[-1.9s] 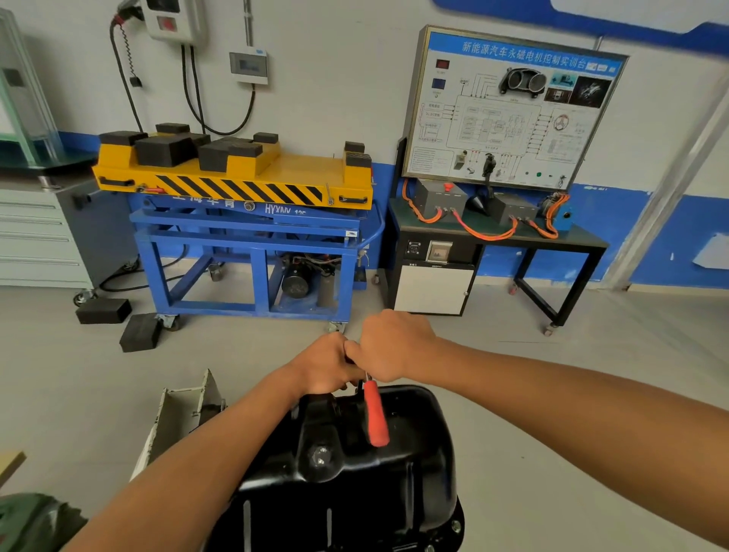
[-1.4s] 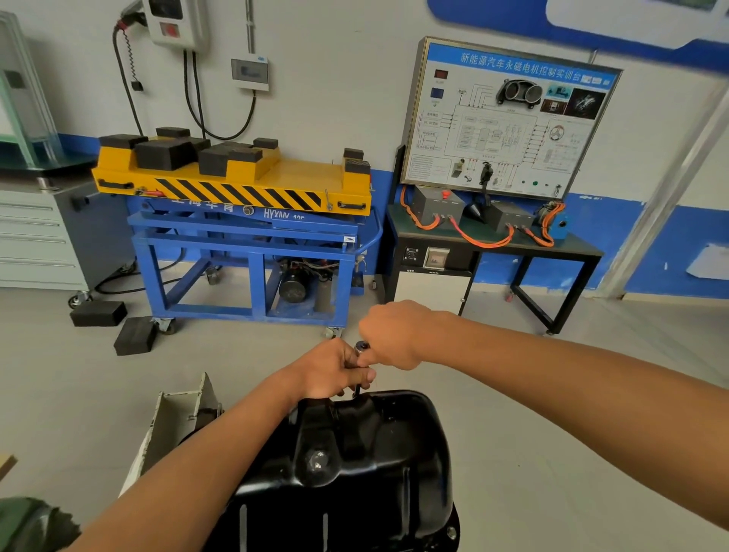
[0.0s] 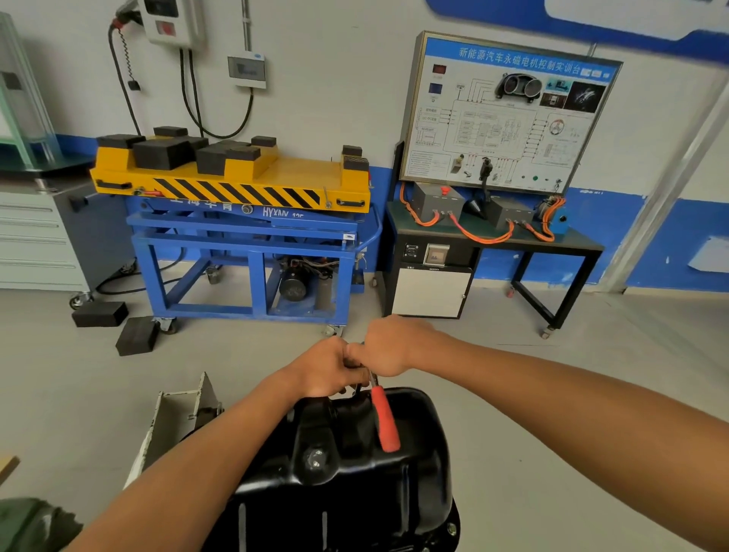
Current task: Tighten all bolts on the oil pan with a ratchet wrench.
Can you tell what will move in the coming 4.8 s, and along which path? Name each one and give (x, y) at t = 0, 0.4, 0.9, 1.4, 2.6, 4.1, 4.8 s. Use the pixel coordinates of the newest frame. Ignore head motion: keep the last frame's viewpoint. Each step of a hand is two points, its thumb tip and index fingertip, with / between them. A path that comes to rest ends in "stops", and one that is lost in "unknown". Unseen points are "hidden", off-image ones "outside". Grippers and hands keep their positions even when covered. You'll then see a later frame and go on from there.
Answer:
red-handled ratchet wrench: (379, 398) (363, 347) (357, 343) (366, 348) (362, 350) (398, 385) (356, 344)
right hand: (349, 339)/(383, 363) (363, 356)/(388, 350) (370, 353)/(360, 350) (364, 356)/(392, 354) (366, 353)/(382, 343) (346, 344)/(377, 348) (365, 349)/(365, 346)

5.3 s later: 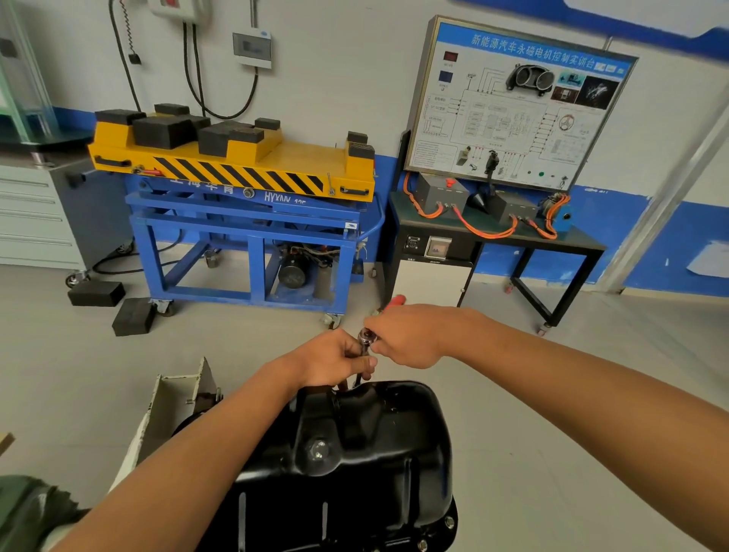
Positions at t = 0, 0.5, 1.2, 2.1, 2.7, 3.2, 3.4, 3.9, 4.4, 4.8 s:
red-handled ratchet wrench: (367, 336) (383, 387) (363, 336) (361, 340) (384, 376) (369, 337) (373, 337) (367, 336) (387, 379) (410, 369)
left hand: (377, 359)/(370, 375) (369, 366)/(365, 379) (375, 357)/(367, 372) (372, 355)/(369, 371) (370, 361)/(355, 374) (374, 362)/(368, 372) stops
right hand: (373, 343)/(384, 346) (348, 339)/(384, 353) (378, 342)/(387, 340) (385, 345)/(383, 352) (351, 335)/(384, 345) (366, 349)/(388, 340) (381, 339)/(378, 342) (366, 338)/(384, 346) (360, 329)/(385, 348) (351, 337)/(386, 341)

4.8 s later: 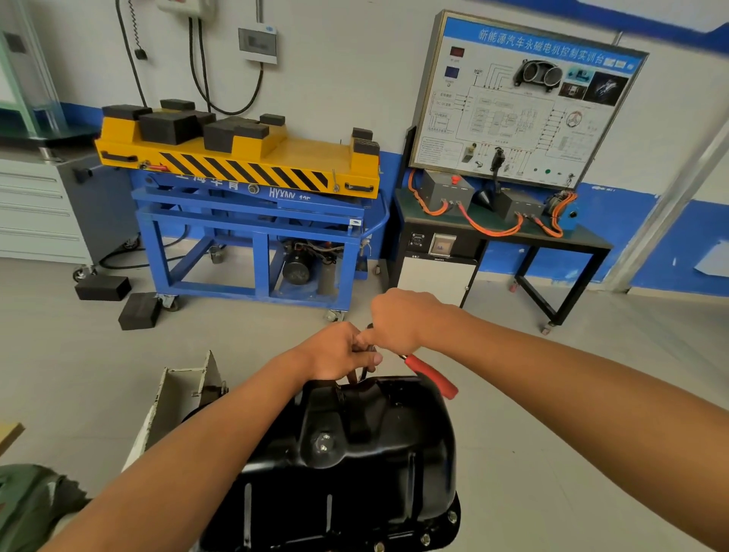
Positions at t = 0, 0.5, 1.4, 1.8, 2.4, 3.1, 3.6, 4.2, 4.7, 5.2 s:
red-handled ratchet wrench: (415, 364) (373, 332) (373, 340) (383, 377) (427, 346) (365, 313) (386, 336) (385, 368) (380, 330) (365, 307)
right hand: (356, 332)/(391, 336) (369, 337)/(393, 336) (375, 341)/(386, 327) (372, 333)/(390, 355) (368, 344)/(398, 346) (388, 317)/(380, 321) (384, 346)/(409, 345) (357, 342)/(376, 355) (390, 335)/(396, 329) (360, 324)/(369, 337)

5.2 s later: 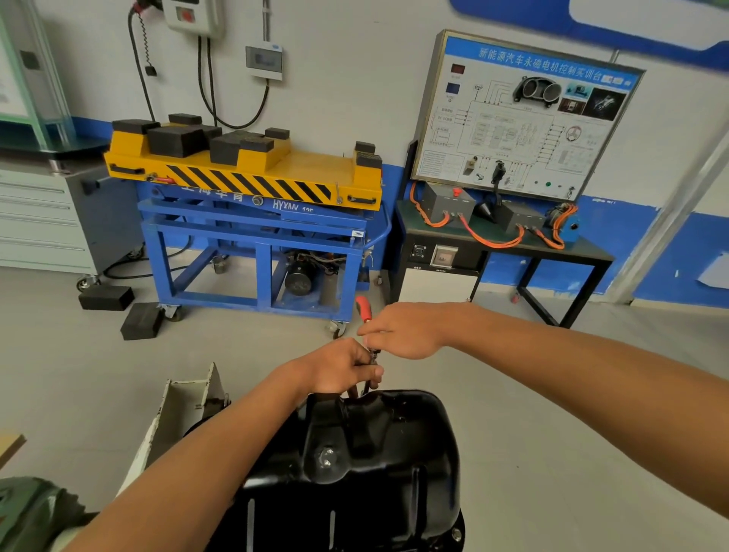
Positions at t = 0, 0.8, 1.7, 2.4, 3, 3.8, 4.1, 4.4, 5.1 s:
red-handled ratchet wrench: (368, 320) (419, 379) (372, 343) (359, 335) (374, 345) (375, 353) (363, 355) (386, 358) (404, 347)
left hand: (380, 366)/(375, 381) (384, 365)/(377, 382) (383, 364)/(375, 383) (382, 368)/(374, 386) (389, 369)/(376, 387) (375, 386)/(370, 392) (366, 388)/(364, 392) (368, 391)/(364, 400) (387, 396)/(391, 408)
right hand: (363, 337)/(372, 350) (360, 344)/(410, 362) (371, 348)/(396, 349) (387, 355)/(357, 348) (375, 360)/(391, 349) (366, 349)/(394, 351) (355, 348)/(385, 359) (368, 354)/(404, 359) (392, 341)/(422, 354)

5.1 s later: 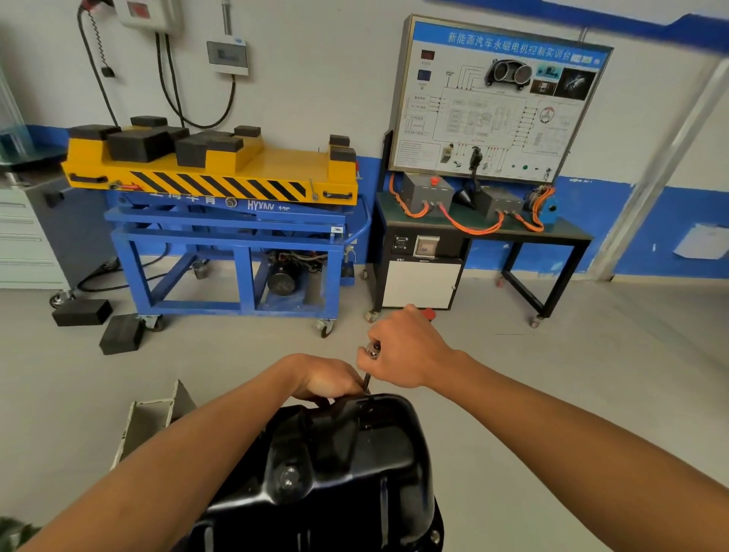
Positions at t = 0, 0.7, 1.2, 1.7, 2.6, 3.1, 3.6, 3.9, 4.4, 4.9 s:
red-handled ratchet wrench: (374, 349) (386, 349) (372, 357) (428, 396) (391, 308) (374, 375) (429, 377) (431, 315) (430, 321) (422, 379)
left hand: (360, 400)/(365, 412) (369, 395)/(375, 402) (365, 384)/(361, 392) (386, 390)/(384, 394) (372, 389)/(373, 388) (384, 387)/(381, 387) (388, 382)/(380, 388) (383, 387)/(372, 389) (383, 385)/(377, 383) (391, 379)/(376, 383)
right hand: (360, 346)/(390, 357) (374, 344)/(402, 361) (367, 355)/(388, 363) (384, 366)/(391, 376) (378, 378)/(389, 376) (375, 372)/(388, 372) (377, 367)/(385, 368) (377, 369)/(393, 369) (369, 369)/(386, 373) (375, 367)/(379, 367)

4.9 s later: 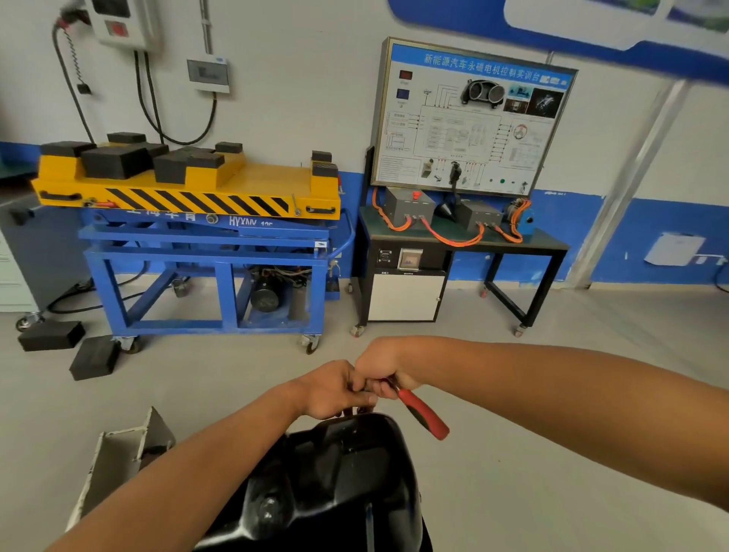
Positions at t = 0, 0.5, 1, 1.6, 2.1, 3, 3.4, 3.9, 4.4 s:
red-handled ratchet wrench: (407, 396) (409, 383) (361, 358) (405, 387) (394, 396) (366, 358) (366, 361) (403, 396) (367, 362)
right hand: (359, 386)/(362, 385) (383, 381)/(389, 361) (383, 354)/(369, 360) (355, 364)/(379, 359) (356, 371)/(389, 367) (378, 368)/(374, 362) (359, 368)/(392, 365) (356, 370)/(399, 375) (375, 366)/(388, 362)

